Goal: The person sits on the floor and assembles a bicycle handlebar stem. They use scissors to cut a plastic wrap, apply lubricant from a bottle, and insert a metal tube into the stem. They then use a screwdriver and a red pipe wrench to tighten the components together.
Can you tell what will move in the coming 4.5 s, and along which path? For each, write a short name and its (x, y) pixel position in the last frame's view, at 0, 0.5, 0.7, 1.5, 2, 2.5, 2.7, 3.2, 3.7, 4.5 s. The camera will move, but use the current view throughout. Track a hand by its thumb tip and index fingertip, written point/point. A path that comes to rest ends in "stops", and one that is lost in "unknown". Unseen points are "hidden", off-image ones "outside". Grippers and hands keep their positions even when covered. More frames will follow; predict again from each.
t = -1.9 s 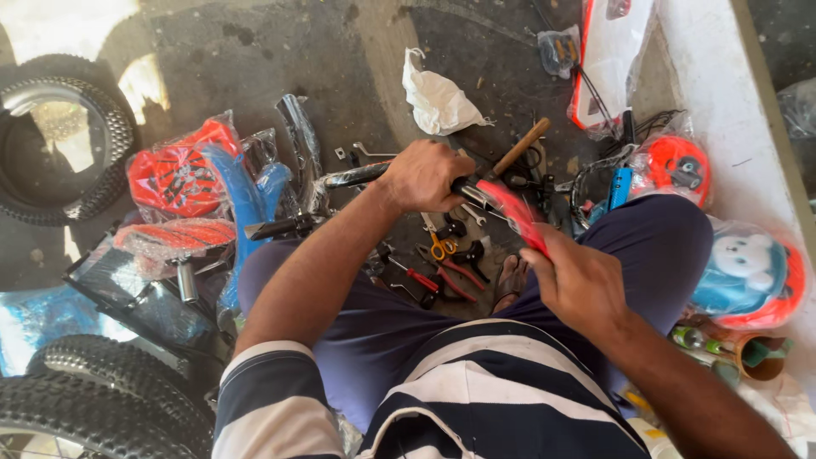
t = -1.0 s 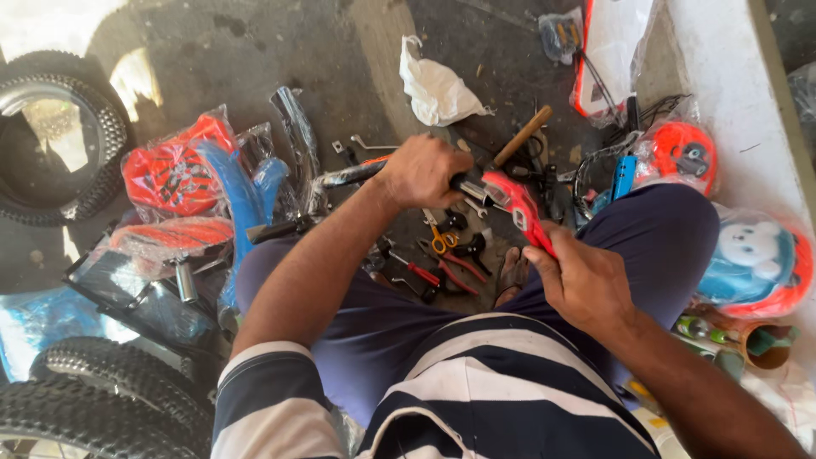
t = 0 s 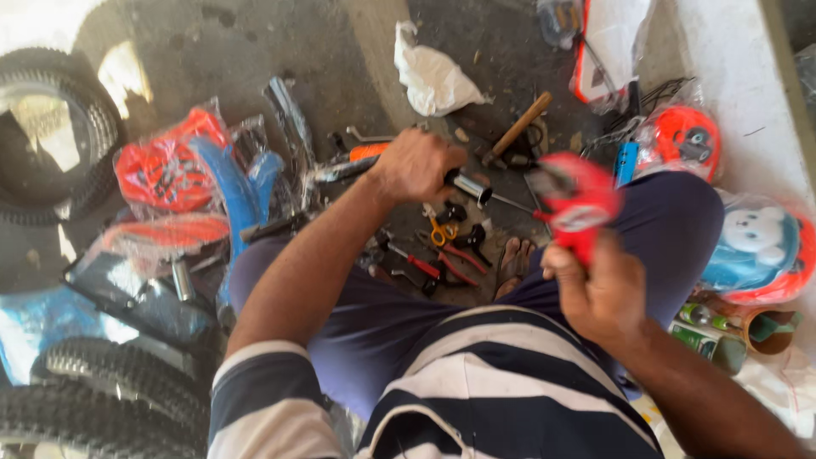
chrome bicycle handlebar: (347, 170) (349, 166) (350, 171) (338, 168) (338, 172) (338, 176) (341, 171) (341, 172) (336, 165) (321, 171)
red pipe wrench pliers: (578, 223) (533, 213) (546, 222) (512, 262) (515, 296) (503, 284) (516, 218) (499, 292) (519, 212) (515, 181)
left hand: (455, 190)/(447, 167) (456, 185)/(450, 164) (453, 187)/(451, 163) (450, 184)/(444, 162) (451, 186)/(440, 162) (448, 183)/(442, 161) (446, 189)/(445, 163) (450, 187)/(446, 162) (447, 171)/(431, 151) (453, 165)/(425, 157)
right hand: (547, 248)/(553, 229) (535, 244)/(548, 227) (535, 247)/(543, 236) (529, 245)/(526, 220) (541, 239)/(517, 220) (543, 248)/(519, 218) (550, 231)/(537, 198) (534, 253)/(511, 230) (540, 233)/(541, 201) (528, 206)/(539, 148)

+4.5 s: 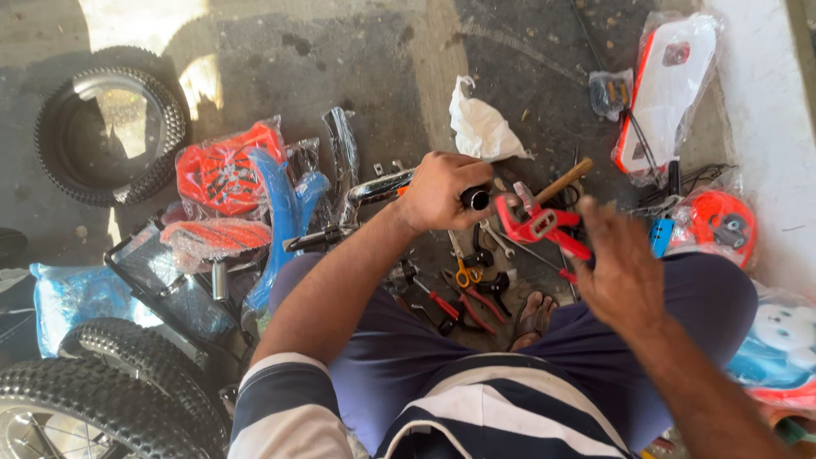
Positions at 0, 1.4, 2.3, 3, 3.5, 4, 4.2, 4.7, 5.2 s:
chrome bicycle handlebar: (376, 189) (386, 192) (386, 190) (379, 188) (362, 182) (358, 181) (365, 178) (392, 193) (413, 202)
red pipe wrench pliers: (556, 226) (562, 232) (562, 232) (565, 219) (511, 208) (503, 205) stops
black brake lever: (481, 256) (481, 256) (481, 256) (481, 256) (481, 256) (473, 236) (474, 192) (575, 199) (566, 199)
left hand: (500, 202)/(475, 190) (511, 234)/(482, 217) (506, 232)/(477, 218) (481, 219)/(486, 193) (475, 162)/(450, 166) (480, 161)/(445, 162) (487, 166)/(451, 160) (500, 206)/(484, 196) (515, 234)/(520, 206)
right hand: (565, 251)/(585, 198) (640, 238)/(616, 195) (646, 224)/(609, 187) (606, 240)/(593, 189) (504, 240)/(519, 236) (470, 250)/(478, 245) (491, 231)/(493, 207) (573, 212)/(548, 222) (568, 201)/(558, 206)

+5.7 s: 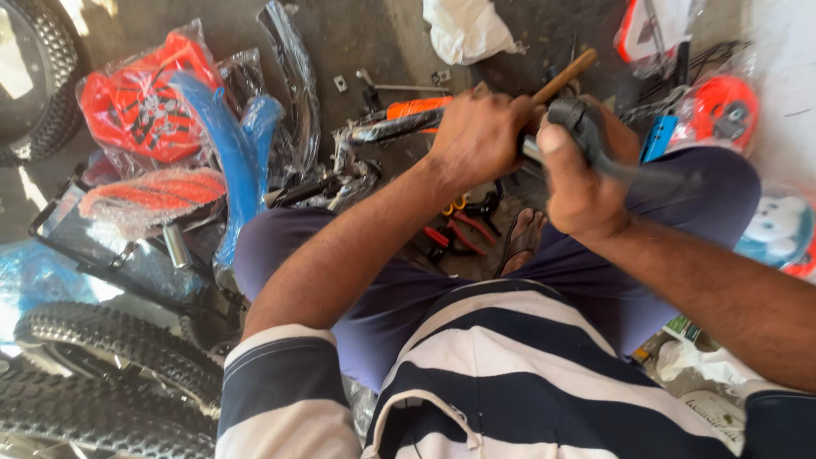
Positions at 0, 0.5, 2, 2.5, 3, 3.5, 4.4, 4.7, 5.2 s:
chrome bicycle handlebar: (389, 128) (388, 127) (296, 129) (284, 123) (303, 130) stops
black brake lever: (593, 140) (621, 144) (454, 21) (420, 5) (454, 23) (456, 35) (460, 44) (460, 45) (471, 47)
red-handled screwdriver: (433, 236) (433, 236) (433, 236) (411, 204) (545, 136) (567, 149) (534, 150) (530, 147) (497, 144)
left hand: (533, 124)/(524, 113) (525, 139)/(525, 116) (402, 66)/(390, 40) (379, 71)/(374, 33) (394, 70)/(392, 35) (394, 74)/(395, 41) (401, 79)/(400, 47) (403, 81)/(398, 52) (408, 80)/(401, 54)
right hand: (553, 130)/(548, 139) (557, 123)/(540, 144) (411, 184)/(405, 173) (415, 228)/(410, 213) (521, 150)/(513, 119) (514, 153)/(515, 126) (517, 156)/(518, 124) (522, 153)/(523, 122) (488, 165)/(492, 137)

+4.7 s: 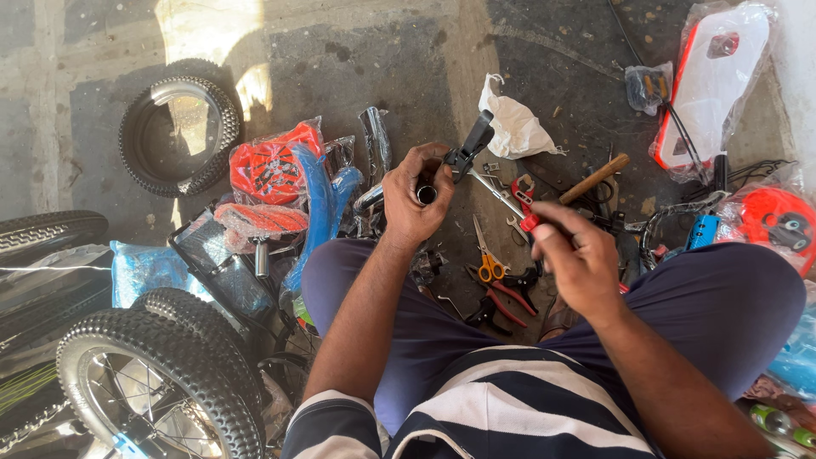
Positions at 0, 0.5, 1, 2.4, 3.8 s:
chrome bicycle handlebar: (369, 198) (370, 196) (411, 200) (420, 211) (398, 180)
black brake lever: (469, 144) (476, 146) (539, 176) (550, 214) (498, 136)
red-handled screwdriver: (523, 218) (521, 225) (488, 246) stops
left hand: (446, 170)/(444, 150) (449, 170)/(446, 152) (515, 205)/(517, 171) (539, 221)/(522, 208) (476, 171)/(469, 153)
right hand: (536, 231)/(537, 207) (520, 246)/(525, 223) (543, 166)/(519, 177) (503, 207)/(511, 209) (491, 157)/(489, 136)

